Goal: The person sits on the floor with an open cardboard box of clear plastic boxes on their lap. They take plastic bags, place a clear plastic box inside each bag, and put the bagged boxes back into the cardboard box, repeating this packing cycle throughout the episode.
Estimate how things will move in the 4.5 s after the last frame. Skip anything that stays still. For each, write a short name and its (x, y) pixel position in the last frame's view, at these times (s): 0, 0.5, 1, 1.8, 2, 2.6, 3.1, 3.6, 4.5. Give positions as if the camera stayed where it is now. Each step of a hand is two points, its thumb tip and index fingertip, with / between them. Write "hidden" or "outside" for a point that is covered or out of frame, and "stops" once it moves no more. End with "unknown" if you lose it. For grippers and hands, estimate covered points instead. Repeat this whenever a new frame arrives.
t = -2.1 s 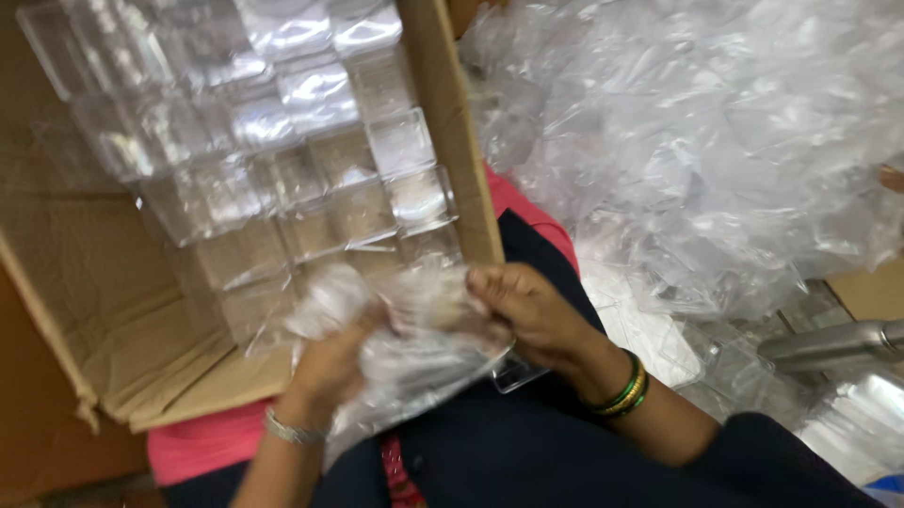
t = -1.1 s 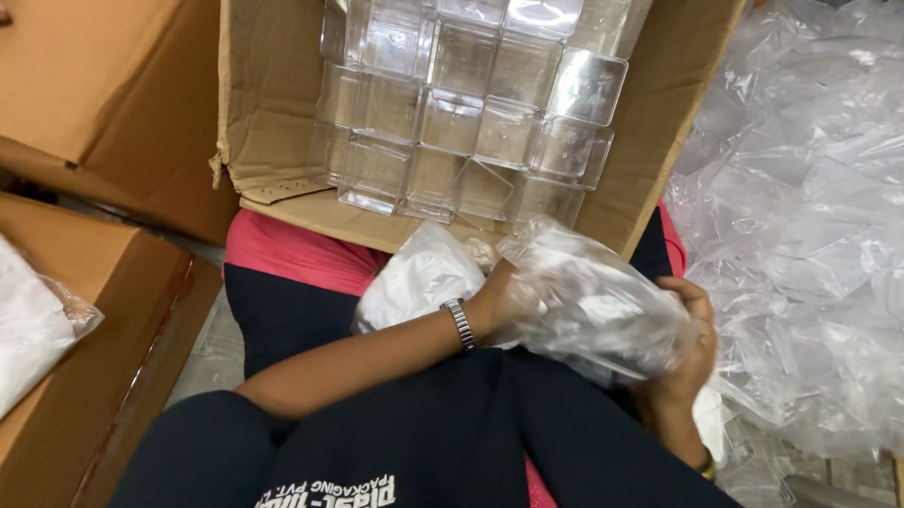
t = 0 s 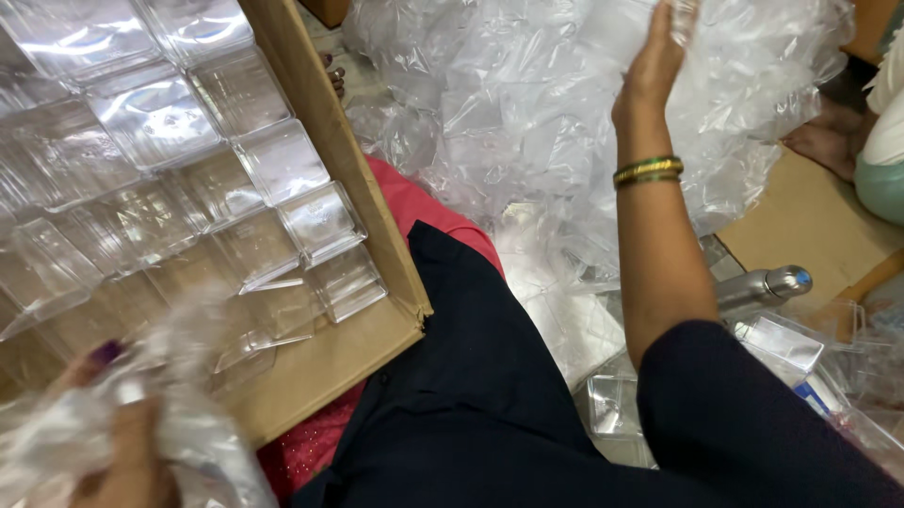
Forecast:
bunch of clear plastic bags: (162, 430) (130, 479) (194, 465) (174, 460) (176, 460) (177, 471) (308, 343) (323, 354) (316, 361)
clear plastic bag: hidden hidden hidden (245, 380) (250, 387) (283, 375) (295, 205) (310, 191) (272, 195)
left hand: (148, 375)/(120, 343) (167, 413)/(150, 397) (182, 382)/(171, 368) (163, 391)/(167, 376) (148, 398)/(155, 377) (160, 370)/(190, 365) (268, 234)/(275, 239) (309, 239)/(311, 236) (261, 236)/(288, 234)
right hand: (660, 3)/outside (605, 41)/(642, 20) (490, 131)/(462, 111) (284, 314)/(272, 308) (273, 317)/(263, 317) (329, 261)/(341, 286) (342, 175)/(341, 162) (332, 190)/(346, 171) (354, 192)/(341, 168)

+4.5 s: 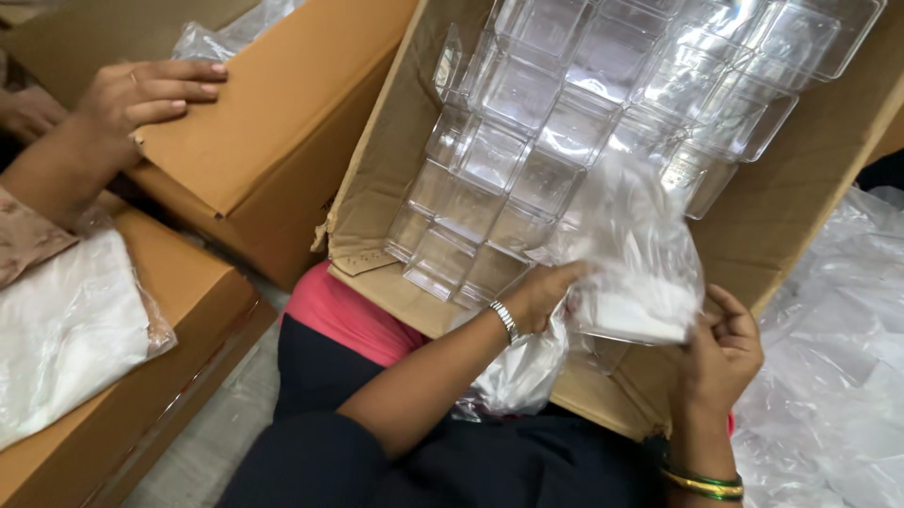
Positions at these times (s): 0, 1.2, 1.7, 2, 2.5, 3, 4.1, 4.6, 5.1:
bunch of clear plastic bags: (518, 360) (494, 328) (494, 329) (490, 331) (497, 346) (460, 349) (492, 350) (492, 356) (456, 369)
clear plastic bag: hidden hidden hidden hidden (527, 327) (524, 359) (582, 282) (590, 285) (546, 309)
clear plastic box: hidden hidden hidden hidden hidden hidden hidden (606, 291) (575, 325)
left hand: (592, 262)/(601, 276) (537, 261)/(532, 247) (525, 262)/(532, 247) (494, 241)/(525, 240) (523, 283)/(519, 252) (498, 333)/(513, 309) (557, 257)/(551, 258) (571, 286)/(579, 273) (525, 292)/(533, 284)
right hand: (695, 310)/(700, 286) outside unknown

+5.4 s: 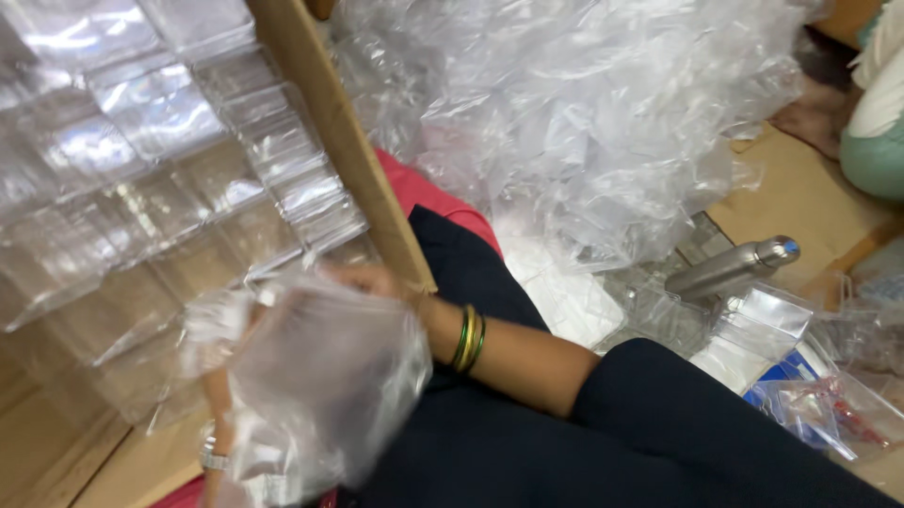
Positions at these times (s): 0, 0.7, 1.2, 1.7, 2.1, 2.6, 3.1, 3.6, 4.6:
bunch of clear plastic bags: (223, 339) (254, 383) (258, 350) (267, 377) (282, 372) (294, 354) (273, 359) (323, 245) (220, 338)
clear plastic bag: hidden hidden hidden (251, 301) (289, 315) (298, 307) (300, 219) (312, 152) (343, 352)
left hand: (251, 319)/(256, 303) (188, 322)/(198, 302) (159, 309)/(195, 250) (239, 314)/(235, 291) (243, 321)/(246, 308) (242, 295)/(277, 343) (251, 241)/(273, 246) (260, 123)/(257, 126) (269, 320)/(269, 305)

